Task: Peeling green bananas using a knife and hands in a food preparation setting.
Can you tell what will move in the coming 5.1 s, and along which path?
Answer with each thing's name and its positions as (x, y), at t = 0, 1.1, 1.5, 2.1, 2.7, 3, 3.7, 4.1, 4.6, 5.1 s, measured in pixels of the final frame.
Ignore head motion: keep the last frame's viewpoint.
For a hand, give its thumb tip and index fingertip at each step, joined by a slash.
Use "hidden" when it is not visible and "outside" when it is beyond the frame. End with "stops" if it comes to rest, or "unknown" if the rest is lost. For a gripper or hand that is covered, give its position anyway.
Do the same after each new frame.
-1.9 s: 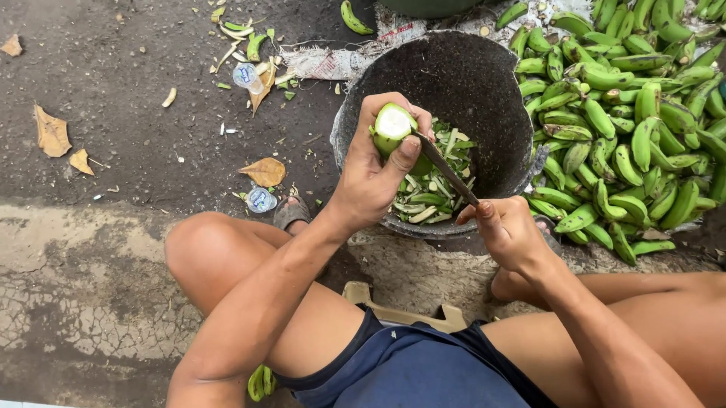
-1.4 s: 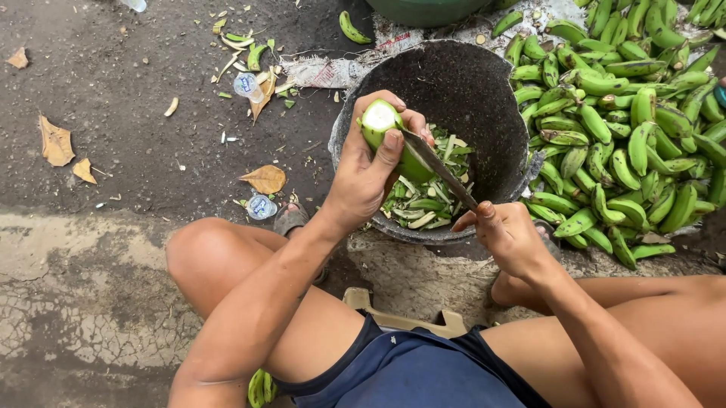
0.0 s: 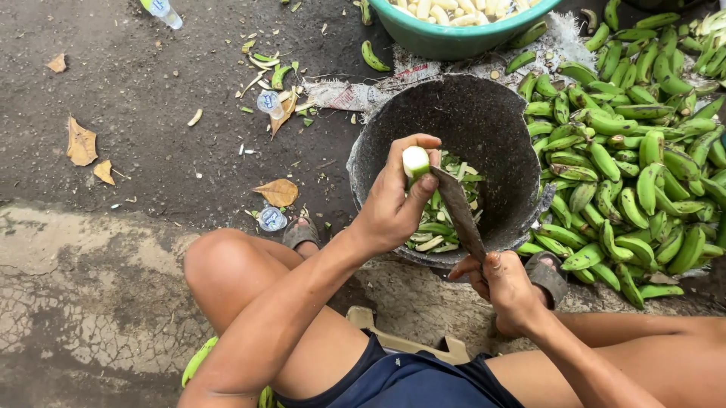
large cleaver knife: (461, 215) (441, 196) (444, 189) (496, 133) (477, 133) (533, 115) (418, 204) (420, 200) (429, 183) (489, 158)
green banana: (417, 168) (412, 169) (412, 163) (456, 200) (459, 206) (450, 205) (415, 193) (418, 195) (418, 200) (408, 190)
left hand: (436, 178)/(440, 145) (383, 149)/(416, 146) (379, 136)/(418, 136) (476, 212)/(466, 179) (460, 214)/(455, 186) (445, 201)/(455, 177) (406, 170)/(432, 172) (411, 180)/(432, 176) (412, 183)/(430, 175) (388, 159)/(428, 156)
right hand: (494, 251)/(454, 279) (469, 225)/(448, 266) (484, 218)/(453, 266) (463, 225)/(466, 215) (454, 215)/(468, 227) (487, 206)/(479, 211) (454, 231)/(487, 235) (453, 227)/(487, 230) (460, 211)/(496, 223) (529, 208)/(459, 240)

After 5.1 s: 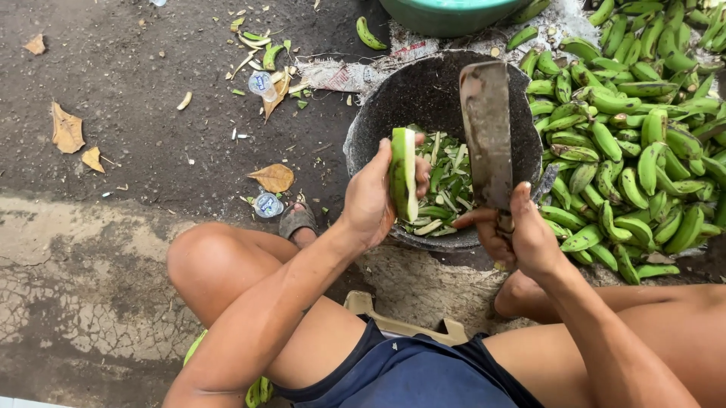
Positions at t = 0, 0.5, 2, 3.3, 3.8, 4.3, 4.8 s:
large cleaver knife: (488, 138) (447, 185) (507, 105) (463, 108) (504, 96) (427, 159) (415, 177)
green banana: (404, 173) (393, 153) (440, 174) (452, 182) (441, 177) (405, 188) (411, 179)
left hand: (383, 140)/(425, 137) (413, 158)/(414, 130) (464, 177)/(451, 147) (462, 184)/(458, 161) (446, 164)/(447, 148) (404, 156)/(418, 154) (411, 160)/(422, 162)
right hand: (529, 189)/(456, 223) (492, 221)/(448, 244) (453, 190)/(455, 172) (461, 194)/(461, 207) (472, 189)/(457, 189) (451, 208)/(475, 207) (450, 205)/(489, 221)

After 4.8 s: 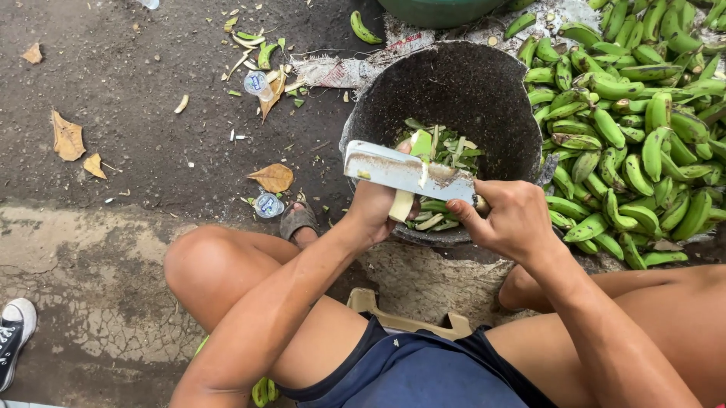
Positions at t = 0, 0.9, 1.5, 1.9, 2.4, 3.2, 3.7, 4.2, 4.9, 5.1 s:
large cleaver knife: (414, 173) (422, 188) (415, 195) (416, 200) (448, 139) (403, 210) (488, 111) (646, 13) (548, 147) (560, 143)
green banana: (411, 176) (418, 189) (414, 182) (409, 176) (409, 187) (419, 178) (436, 222) hidden hidden hidden
left hand: (410, 156)/(422, 158) (420, 165)/(430, 172) (415, 155)/(434, 150) (401, 155)/(424, 134) (408, 161)/(428, 151) (408, 156)/(421, 158) (449, 195)/(437, 170) (410, 158)/(402, 145) (411, 179)/(412, 174) (418, 179)/(419, 172)
right hand: (449, 201)/(491, 217) (459, 215)/(498, 231) (451, 224)/(487, 238) (454, 227)/(489, 240) (472, 180)/(502, 208) (445, 237)/(484, 242) (464, 187)/(451, 194) (586, 14)/(579, 19) (550, 151)/(554, 155) (541, 156)/(549, 161)

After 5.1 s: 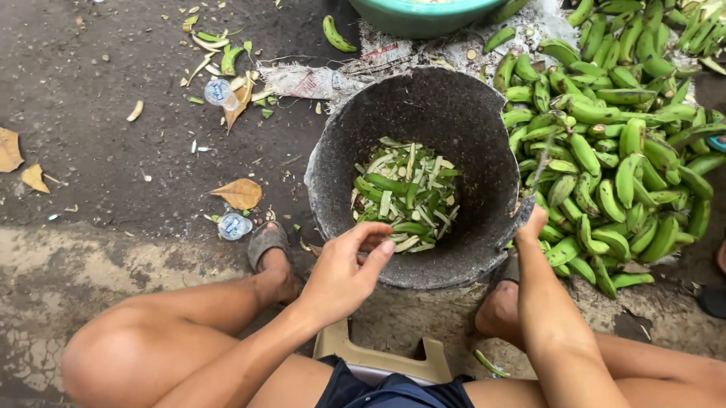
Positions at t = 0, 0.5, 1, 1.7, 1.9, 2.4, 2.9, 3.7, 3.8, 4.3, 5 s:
large cleaver knife: (541, 168) (525, 163) (696, 178) (422, 256) (390, 272) (390, 256) (450, 179) (411, 256) (403, 279) (395, 290) (439, 190)
green banana: hidden hidden (564, 176) (395, 271) (402, 268) (405, 275) (398, 254) (401, 263) (410, 262) (424, 288) (393, 250)
left hand: (390, 243)/(391, 230) (388, 253)/(390, 239) (428, 274)/(424, 245) (432, 281)/(426, 267) (421, 301)/(413, 231) (430, 304)/(429, 252) (416, 274)/(413, 234) (415, 282)/(427, 267) (404, 290)/(421, 247) (420, 322)/(435, 263) (410, 276)/(414, 235)
right hand: (522, 181)/(529, 185) (523, 185)/(537, 192) (596, 176)/(603, 186) (469, 317)/(480, 320) (443, 305)/(475, 314) (430, 282)/(473, 289) (463, 250)/(430, 262) (469, 304)/(465, 306) (461, 317)/(474, 311) (448, 317)/(476, 313) (486, 252)/(428, 304)

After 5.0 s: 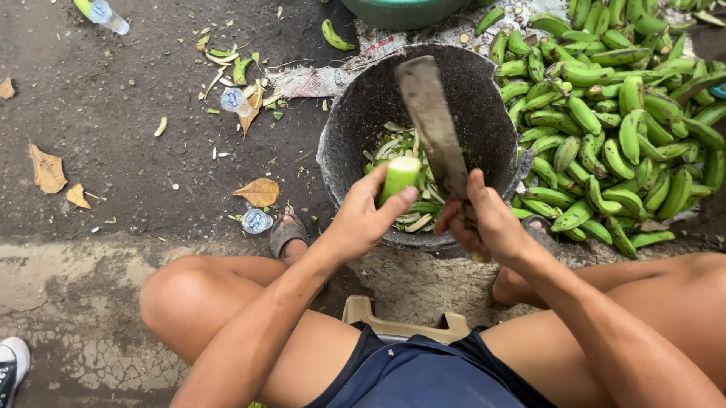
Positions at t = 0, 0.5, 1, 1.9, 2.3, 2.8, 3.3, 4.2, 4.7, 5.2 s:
large cleaver knife: (434, 128) (420, 198) (410, 186) (464, 138) (433, 162) (421, 195) (409, 199) (391, 184) (438, 112) (403, 139)
green banana: (399, 181) (355, 161) (355, 161) (378, 161) (372, 174) (354, 159) (342, 171) (337, 145) (408, 180) (411, 180)
left hand: (415, 198)/(416, 169) (375, 173)/(372, 150) (366, 164)/(382, 153) (361, 140)/(395, 132) (341, 142)/(378, 135) (378, 164)/(370, 133) (357, 172)/(355, 145) (319, 143)/(352, 123) (403, 155)/(415, 190) (421, 169)/(422, 187)
right hand: (480, 174)/(436, 234) (458, 226)/(430, 265) (442, 215)/(427, 248) (466, 204)/(435, 228) (469, 202)/(427, 240) (456, 226)/(428, 264) (445, 230)/(424, 276) (435, 217)/(416, 259) (413, 219)/(424, 185) (434, 205)/(437, 217)

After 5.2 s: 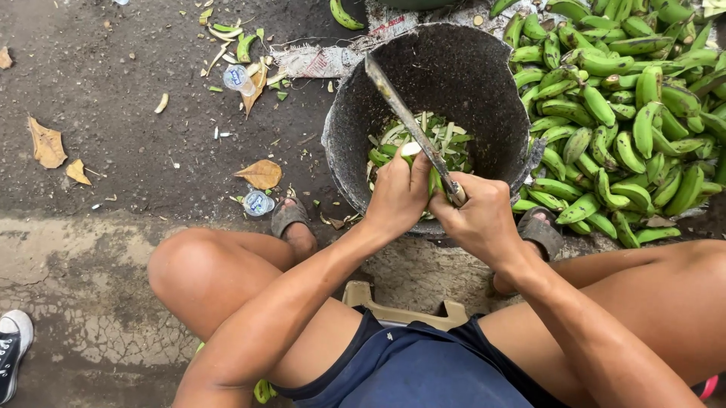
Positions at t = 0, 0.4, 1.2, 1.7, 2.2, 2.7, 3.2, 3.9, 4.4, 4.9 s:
large cleaver knife: (411, 122) (432, 104) (466, 74) (442, 82) (455, 82) (432, 85) (479, 65) (426, 84) (464, 74) (450, 74)
green banana: (416, 165) (422, 170) (421, 166) (426, 167) (419, 169) (417, 175) (424, 164) (428, 169) (432, 186) (418, 173)
left hand: (428, 154)/(428, 173) (432, 156)/(443, 177) (429, 161)/(428, 159) (431, 171)/(424, 149) (411, 159)/(416, 144) (385, 153)/(417, 151) (447, 176)/(416, 140) (428, 167)/(424, 152) (433, 173)/(438, 157) (410, 157)/(410, 147)
right hand: (440, 192)/(442, 204) (442, 186)/(442, 191) (442, 163)/(455, 136) (438, 187)/(438, 177) (437, 165)/(431, 157) (414, 192)/(421, 196) (438, 159)/(446, 169) (431, 190)/(444, 189) (441, 186)/(443, 181) (431, 178)/(434, 160)

